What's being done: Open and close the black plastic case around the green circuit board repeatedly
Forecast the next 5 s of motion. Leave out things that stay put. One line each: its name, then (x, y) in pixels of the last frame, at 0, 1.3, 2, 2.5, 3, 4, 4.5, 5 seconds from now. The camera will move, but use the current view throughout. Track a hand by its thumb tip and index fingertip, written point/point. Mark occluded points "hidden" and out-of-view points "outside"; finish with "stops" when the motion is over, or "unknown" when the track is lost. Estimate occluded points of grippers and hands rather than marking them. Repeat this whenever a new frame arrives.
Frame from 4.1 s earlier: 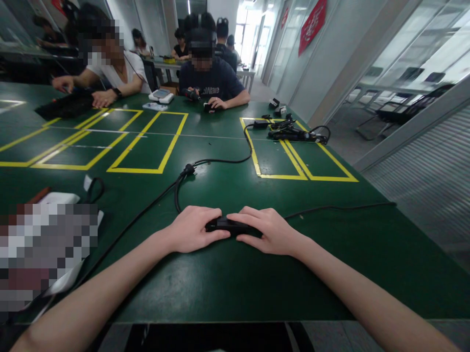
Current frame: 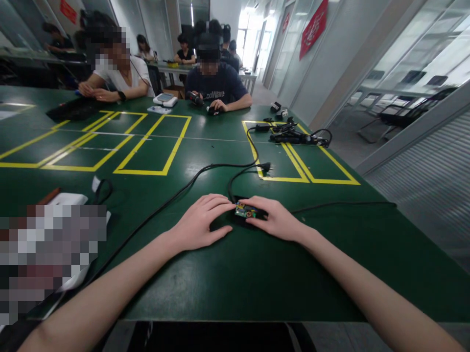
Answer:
green circuit board with black power cord: (245, 211) (234, 223) (231, 215) (230, 233) (236, 230) (233, 226) stops
black plastic case lid: (243, 200) (230, 202) stops
black plastic case base: (243, 221) (237, 246) (236, 232) stops
left hand: (229, 227)/(236, 212) (220, 223)/(221, 223) (222, 213)/(221, 213) (215, 229)/(215, 232) (220, 229)/(222, 231) (218, 225)/(221, 226) (215, 221)/(215, 223) (215, 221)/(215, 228)
right hand: (248, 218)/(239, 204) (236, 236)/(228, 210) (241, 219)/(235, 206) (249, 233)/(244, 235) (253, 226)/(249, 227) (244, 236)/(246, 226) (244, 231)/(243, 222) (251, 224)/(247, 227)

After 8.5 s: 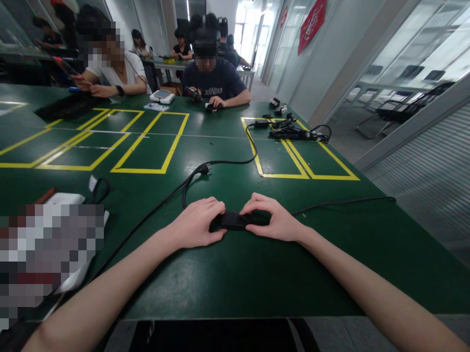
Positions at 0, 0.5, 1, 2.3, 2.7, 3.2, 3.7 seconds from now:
left hand: (222, 229)/(222, 222) (223, 227)/(230, 214) (229, 228)/(229, 222) (234, 221)/(230, 215) (233, 229)/(235, 210) (221, 219)/(228, 216) (233, 225)/(229, 216)
right hand: (247, 226)/(241, 218) (244, 226)/(235, 213) (236, 230)/(233, 219) (244, 223)/(228, 210) (239, 219)/(234, 212) (237, 219)/(239, 213) (235, 226)/(238, 217)

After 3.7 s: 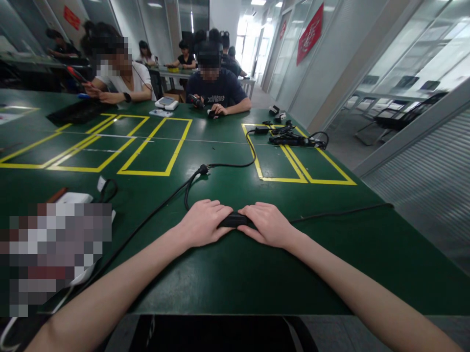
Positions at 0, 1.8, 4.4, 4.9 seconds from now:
black plastic case lid: (235, 218) (339, 165) hidden (251, 199)
black plastic case base: (235, 225) (337, 169) hidden (248, 220)
left hand: (233, 226)/(230, 217) (235, 232)/(242, 226) (234, 231)/(238, 230) (237, 232)/(242, 217)
right hand: (236, 227)/(238, 219) (336, 172)/(345, 172) unknown

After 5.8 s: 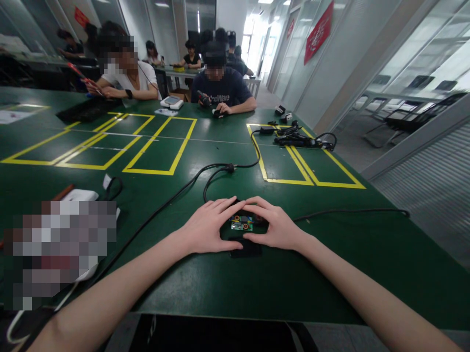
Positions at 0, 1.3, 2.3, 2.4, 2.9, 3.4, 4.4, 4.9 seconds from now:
green circuit board with black power cord: (242, 224) (238, 219) (235, 216) (235, 215) (237, 214) (243, 236) (240, 226) (239, 226)
black plastic case lid: (242, 210) (235, 204) (237, 198) stops
left hand: (239, 247)/(246, 202) (227, 218)/(229, 215) (229, 225)/(232, 205) (229, 225)/(232, 205) (220, 213)/(226, 211) (222, 235)/(223, 234) (220, 226)/(218, 230) (221, 227)/(219, 230)
right hand: (245, 235)/(236, 210) (242, 230)/(237, 212) (245, 227)/(240, 206) (245, 225)/(241, 206) (255, 216)/(257, 219) (256, 232)/(263, 238) (255, 222)/(255, 228) (256, 223)/(257, 230)

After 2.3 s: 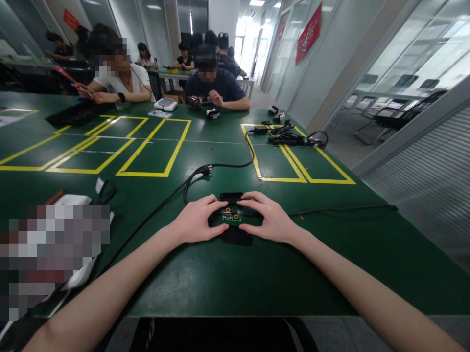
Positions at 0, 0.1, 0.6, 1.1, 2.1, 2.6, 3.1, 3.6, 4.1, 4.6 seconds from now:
green circuit board with black power cord: (231, 216) (232, 215) (233, 213) (240, 235) (236, 225) stops
black plastic case lid: (232, 197) (232, 197) (232, 197) (232, 197) (232, 197) (232, 197) (232, 197) (232, 199) (235, 209) (235, 210)
left hand: (226, 225)/(229, 205) (226, 225)/(229, 204) (217, 213)/(222, 211) (219, 235)/(220, 234) (217, 227)/(215, 230) (218, 227)/(215, 230) (219, 227)/(216, 233) (219, 207)/(221, 202) (220, 209)/(225, 200) (222, 208)/(223, 205)
right hand: (242, 226)/(237, 206) (242, 224)/(237, 205) (251, 215)/(253, 217) (253, 231)/(260, 236) (251, 221)/(251, 227) (252, 222)/(254, 229) (251, 222)/(253, 227) (249, 202)/(247, 200) (242, 207)/(242, 204) (244, 202)/(243, 206)

